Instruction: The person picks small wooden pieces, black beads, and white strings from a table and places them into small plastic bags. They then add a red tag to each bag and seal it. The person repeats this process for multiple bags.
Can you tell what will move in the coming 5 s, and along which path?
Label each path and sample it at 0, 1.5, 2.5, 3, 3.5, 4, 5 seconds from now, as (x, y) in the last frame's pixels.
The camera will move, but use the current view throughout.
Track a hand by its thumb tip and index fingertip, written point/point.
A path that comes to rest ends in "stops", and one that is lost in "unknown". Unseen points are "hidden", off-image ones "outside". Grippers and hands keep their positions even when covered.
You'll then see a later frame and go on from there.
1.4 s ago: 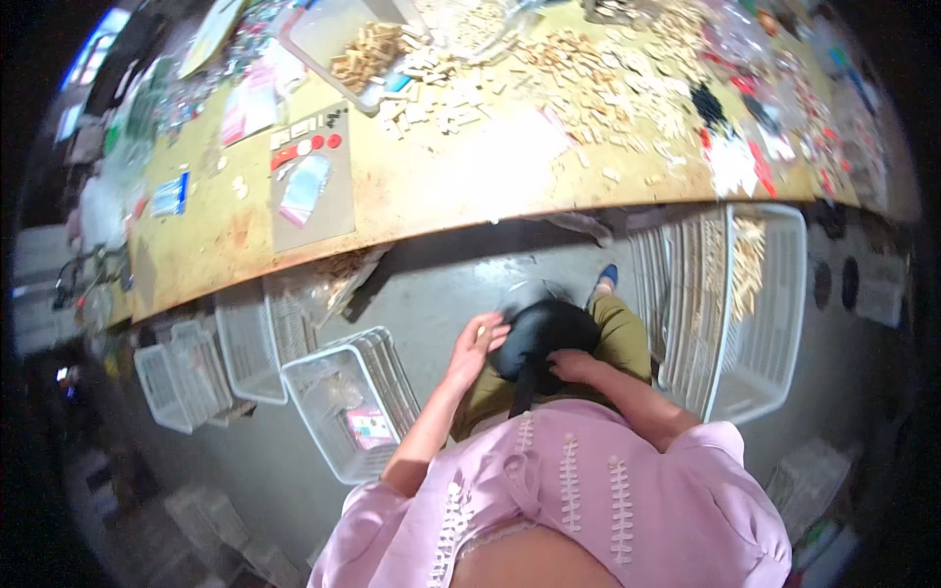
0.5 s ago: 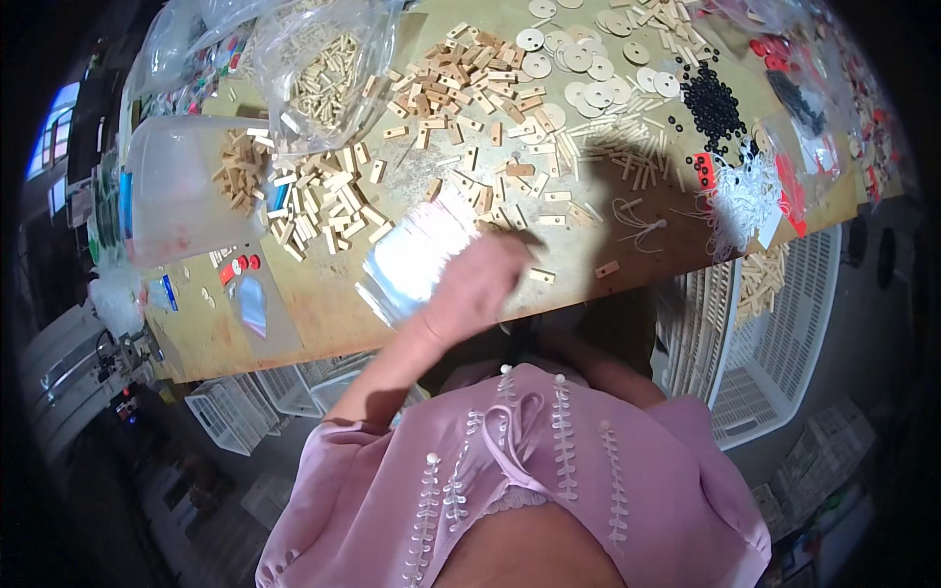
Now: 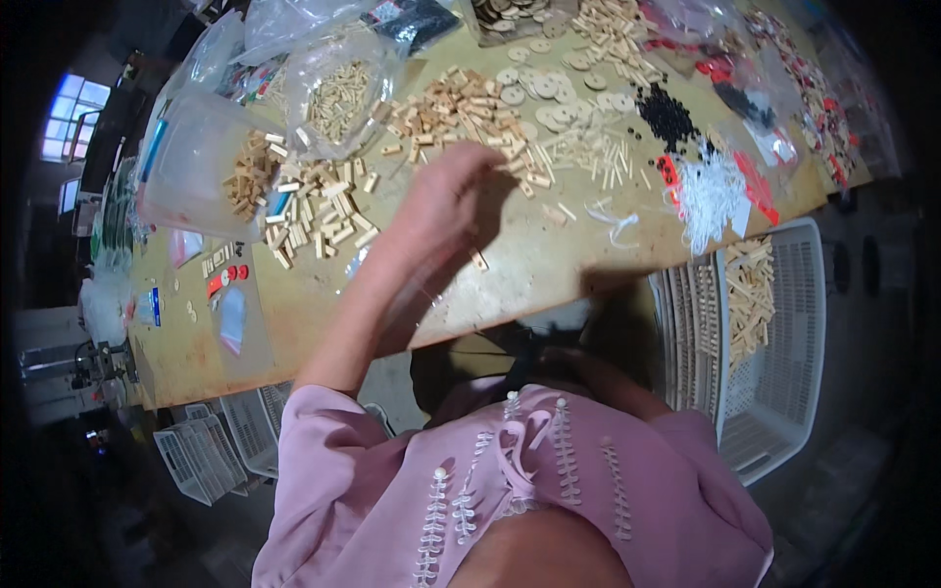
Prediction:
small clear zip bag with red seal: hidden hidden hidden hidden (358, 284) (357, 289) (573, 346)
left hand: (476, 180)/(496, 163) (468, 201)/(486, 194) (659, 145)/(668, 126) (421, 265)/(411, 239) (388, 289)/(379, 296) (375, 285)/(370, 291) (572, 350)/(564, 340)
right hand: (530, 350)/(519, 349) (532, 324)/(533, 320) (546, 324)/(535, 317) (550, 319)/(546, 320) (552, 325)/(551, 328) (548, 337)/(541, 339) (574, 333)/(574, 345)

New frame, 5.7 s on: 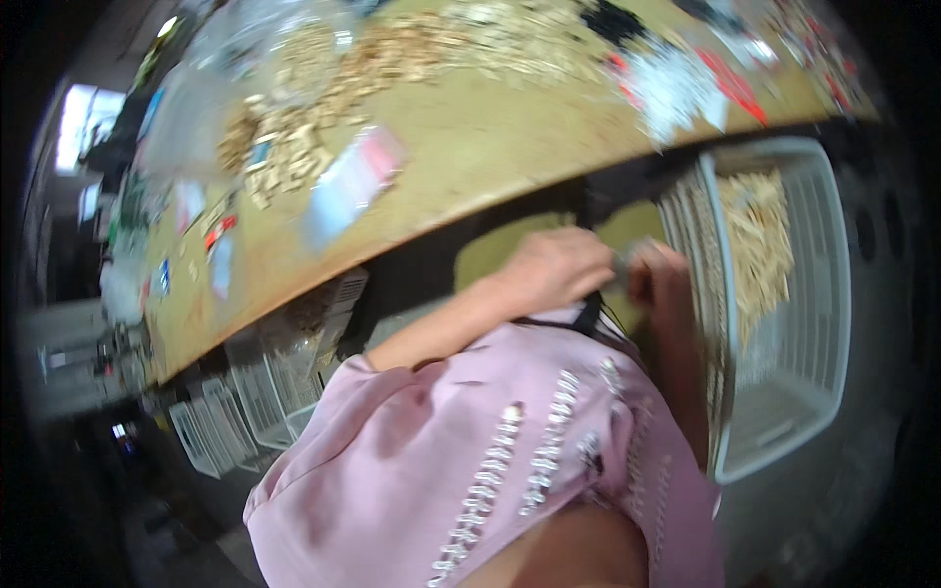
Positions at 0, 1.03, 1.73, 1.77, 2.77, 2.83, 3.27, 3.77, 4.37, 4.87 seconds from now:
small clear zip bag with red seal: (629, 262) (417, 225) (407, 217) (413, 221) (476, 225) (474, 224) (474, 221) (465, 203) (496, 192) (493, 191)
small rectangular wooden blocks: hidden (325, 153) (378, 213) (385, 222) (481, 226) (478, 225) (476, 216) (474, 205) (502, 220) (499, 219)
small thin wooden pegs: hidden hidden hidden hidden hidden hidden (365, 84) (388, 159) (490, 178) (490, 178)
left hand: (605, 277)/(599, 267) (330, 172)/(331, 151) (359, 211)/(376, 182) (372, 220)/(388, 192) (366, 101)/(366, 88) (369, 96)/(369, 83) (374, 96)/(373, 85) (414, 149)/(425, 124) (395, 34)/(394, 28) (415, 16)/(413, 9)
right hand: (641, 248)/(635, 272) (446, 221)/(426, 213) (442, 227)/(428, 219) (441, 232)/(427, 224) (501, 241)/(492, 231) (500, 241)/(492, 231) (500, 231)/(494, 221) (494, 213)/(485, 205) (514, 160)/(507, 152) (513, 163)/(506, 150)

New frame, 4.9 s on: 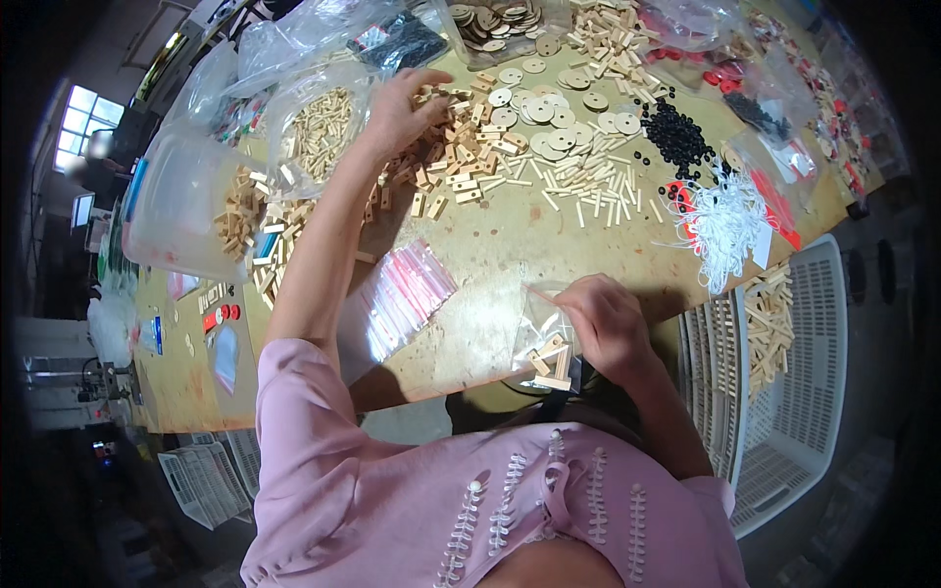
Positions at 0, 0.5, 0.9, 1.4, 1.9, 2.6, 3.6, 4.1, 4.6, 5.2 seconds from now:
left hand: (453, 96)/(448, 84) (459, 120)/(467, 110) (425, 88)/(429, 95) (491, 143)/(498, 115) (474, 79)/(471, 94) (362, 158)/(360, 143) (435, 151)/(433, 119) (442, 102)/(424, 104) (409, 85)/(416, 83) (386, 68)/(416, 88)

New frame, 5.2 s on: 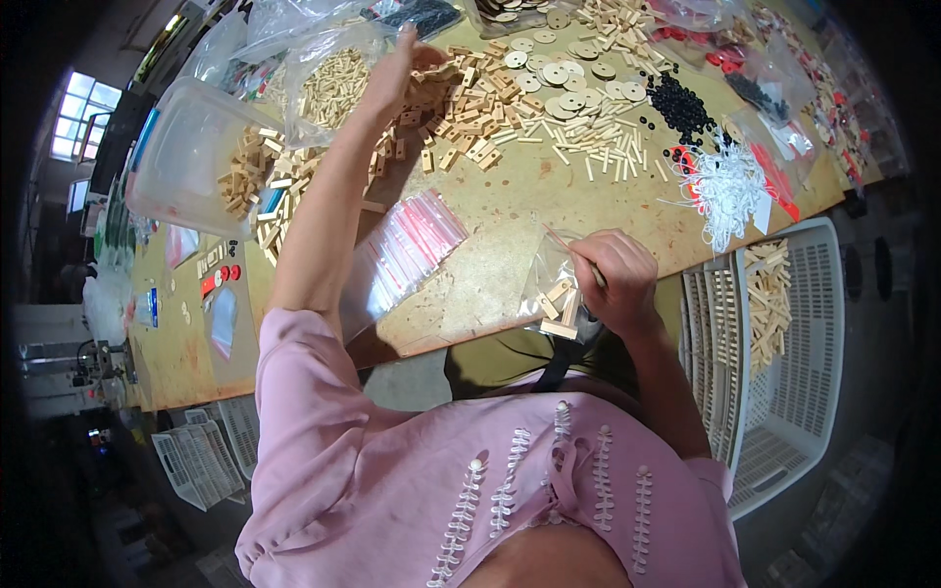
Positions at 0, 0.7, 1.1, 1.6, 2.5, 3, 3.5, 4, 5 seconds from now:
left hand: (408, 28)/(434, 51) (396, 167)/(371, 139) (416, 114)/(415, 103) (436, 131)/(447, 92) (435, 73)/(422, 68) (441, 102)/(454, 69) (512, 81)/(509, 74) (485, 97)/(488, 70) (475, 81)/(480, 86)

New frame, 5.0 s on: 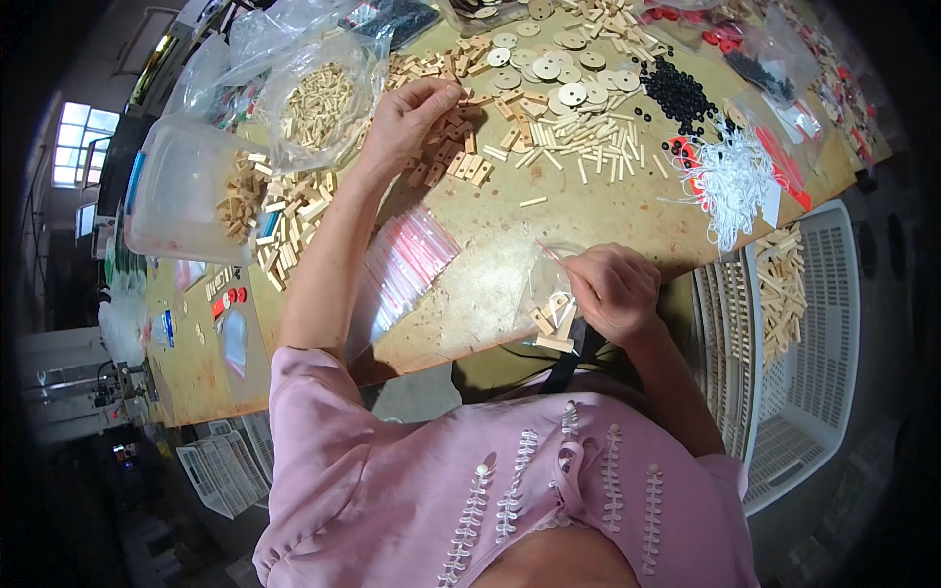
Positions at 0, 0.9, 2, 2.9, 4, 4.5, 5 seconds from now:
small clear zip bag with red seal: (551, 298) (554, 300) (550, 295) (552, 297) (549, 295) (557, 281) (560, 278)
small rectangular wooden blocks: (556, 332) (556, 333) (554, 331) (555, 331) (552, 328) (555, 312) (559, 312)
left hand: (451, 88)/(458, 92) (445, 89)/(441, 86) (516, 114)/(518, 101) (426, 83)/(427, 90) (412, 87)/(413, 86) (371, 153)/(392, 155) (395, 164)/(387, 135)
right hand: (573, 267)/(574, 262) (578, 264)/(576, 264) (567, 265)/(573, 258) (567, 263)/(573, 256) (569, 259)/(572, 254) (578, 234)/(573, 228) (576, 242)/(576, 233)

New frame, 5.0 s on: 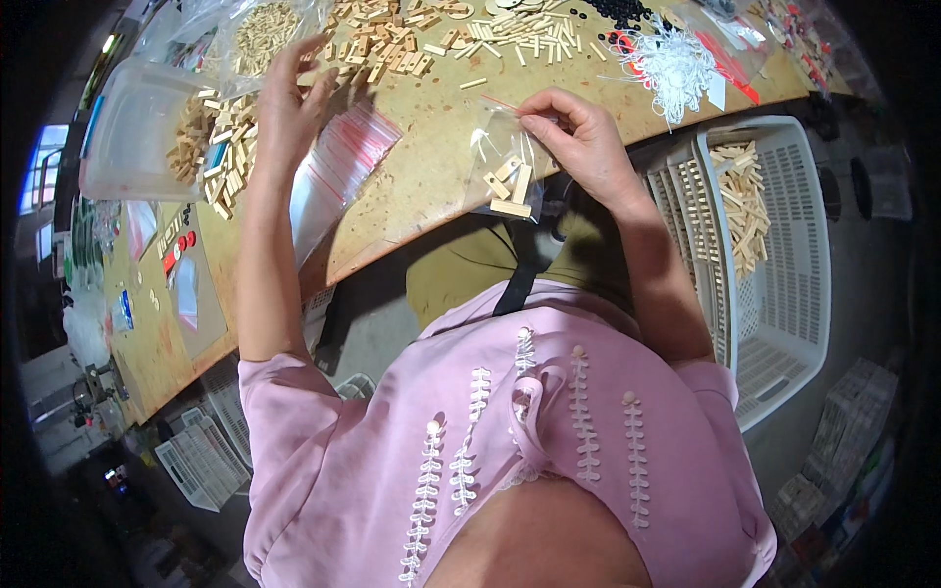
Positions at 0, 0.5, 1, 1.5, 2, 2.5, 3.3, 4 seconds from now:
small clear zip bag with red seal: (507, 162) (506, 154) (511, 187) (544, 175) (541, 167) stops
small rectangular wooden blocks: (510, 197) (507, 199) (505, 221) (550, 194) hidden hidden hidden hidden
small wooden pieces with holes: hidden hidden hidden hidden hidden (395, 90) (389, 119) (393, 108)
left hand: (338, 70)/(331, 47) (500, 197)/(499, 176) (494, 214)/(499, 207) (426, 78)/(427, 70) (424, 64)/(429, 58) (405, 103)/(410, 91) (396, 127)/(406, 114) (398, 114)/(405, 98)
right hand: (520, 122)/(520, 117) (535, 117)/(524, 110) (557, 148)/(547, 142) (564, 148)/(562, 143) stops

